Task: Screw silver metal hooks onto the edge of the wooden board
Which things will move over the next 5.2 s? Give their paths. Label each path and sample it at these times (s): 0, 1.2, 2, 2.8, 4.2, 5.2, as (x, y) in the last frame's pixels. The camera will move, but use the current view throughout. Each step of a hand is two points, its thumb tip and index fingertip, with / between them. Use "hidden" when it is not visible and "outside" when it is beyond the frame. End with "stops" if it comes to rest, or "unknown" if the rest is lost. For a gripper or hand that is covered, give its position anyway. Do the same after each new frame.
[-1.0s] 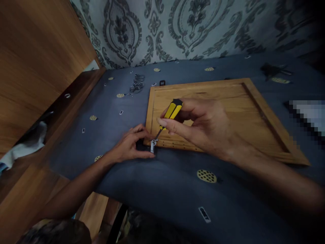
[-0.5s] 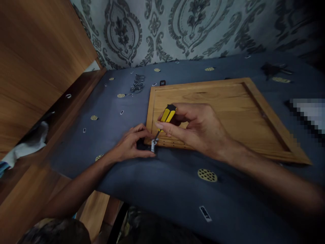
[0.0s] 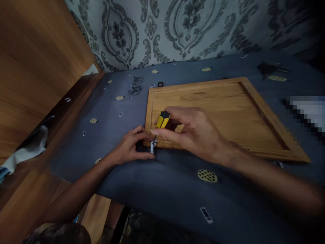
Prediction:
yellow and black screwdriver: (161, 123) (166, 119) (159, 122) (167, 113) (159, 121) (163, 119)
right hand: (147, 129)/(162, 132) (147, 126)/(164, 130) (150, 131)/(156, 134) (155, 119)/(167, 126) (147, 127)/(161, 132) (157, 124)/(152, 119)

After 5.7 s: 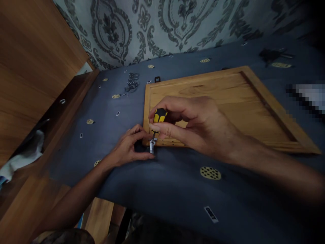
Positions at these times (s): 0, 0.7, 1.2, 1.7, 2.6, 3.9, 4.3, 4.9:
right hand: (148, 125)/(153, 125) (149, 121)/(155, 120) (150, 124)/(157, 124) (148, 129)/(154, 131) (147, 132)/(163, 137) (149, 124)/(166, 127) (149, 125)/(164, 127) (151, 127)/(160, 130)

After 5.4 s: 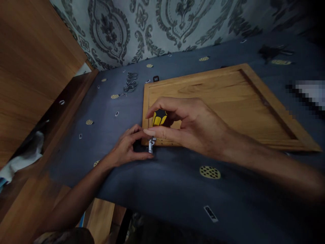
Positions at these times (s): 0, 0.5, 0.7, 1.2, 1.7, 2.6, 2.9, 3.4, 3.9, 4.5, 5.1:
yellow and black screwdriver: (158, 121) (155, 122) (159, 113) (160, 113) (158, 115) (156, 119) (156, 120) (162, 110) (161, 114) (157, 119) (153, 125)
right hand: (144, 130)/(151, 126) (147, 127)/(163, 132) (147, 123)/(165, 126) (148, 120)/(165, 122) (146, 123)/(171, 124) unknown

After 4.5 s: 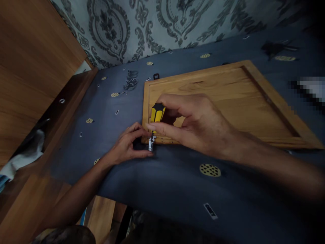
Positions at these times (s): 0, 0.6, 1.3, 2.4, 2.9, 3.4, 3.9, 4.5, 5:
yellow and black screwdriver: (156, 116) (152, 122) hidden (155, 115) (156, 119) (155, 121) (165, 106) (160, 114) (158, 116)
right hand: (146, 123)/(160, 126) (145, 130)/(158, 135) unknown

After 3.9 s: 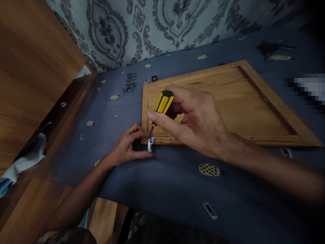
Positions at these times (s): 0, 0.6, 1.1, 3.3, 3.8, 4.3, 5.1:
yellow and black screwdriver: (162, 107) (157, 115) (155, 117) (148, 122) (150, 127) (153, 120) (171, 99)
right hand: (143, 113)/(167, 116) (143, 120)/(163, 123) (145, 123)/(156, 125) (139, 131)/(155, 129) (140, 134)/(157, 130) (141, 128)/(157, 125) (156, 103)/(160, 109)

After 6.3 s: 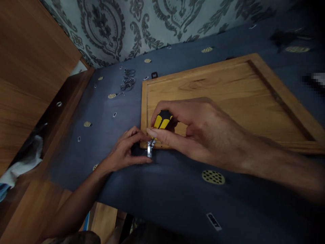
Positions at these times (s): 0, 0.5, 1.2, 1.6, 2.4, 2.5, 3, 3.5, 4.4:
yellow and black screwdriver: (161, 123) (157, 128) (150, 136) (150, 133) (158, 121) (158, 122) (156, 125) (153, 131) (172, 105)
left hand: (153, 162)/(152, 142) (153, 162)/(152, 140) (153, 160)/(147, 146) (152, 160)/(149, 143) stops

